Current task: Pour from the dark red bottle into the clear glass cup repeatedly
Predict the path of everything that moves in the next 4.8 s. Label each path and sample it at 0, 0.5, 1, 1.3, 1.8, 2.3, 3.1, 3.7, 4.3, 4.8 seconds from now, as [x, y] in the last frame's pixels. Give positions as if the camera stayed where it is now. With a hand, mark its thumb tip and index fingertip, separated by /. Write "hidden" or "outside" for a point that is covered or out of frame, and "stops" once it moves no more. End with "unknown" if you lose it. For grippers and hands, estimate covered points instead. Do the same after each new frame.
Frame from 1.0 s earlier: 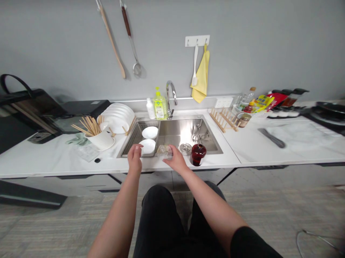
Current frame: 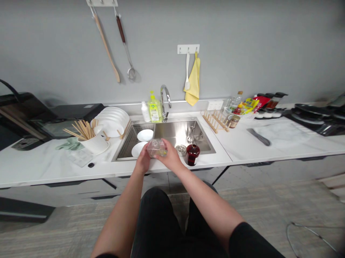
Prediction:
dark red bottle: [192, 154] [192, 154] [192, 154] [192, 154] [191, 152] [170, 131] stops
clear glass cup: [157, 148] [206, 118] [202, 141] [201, 140] [201, 141] [189, 130] [181, 131] [180, 134] stops
left hand: [146, 150]/[151, 144] [155, 152]/[157, 148] [179, 158]/[173, 143] [198, 164]/[190, 146] [198, 161]/[191, 147] [177, 137]/[171, 127] [170, 136]/[166, 127] [169, 138]/[167, 128] stops
right hand: [154, 156]/[160, 138] [203, 125]/[212, 110] [198, 143]/[204, 135] [197, 144]/[204, 136] [196, 144]/[202, 136] [187, 135]/[191, 125] [179, 136]/[181, 129] [179, 139]/[179, 131] stops

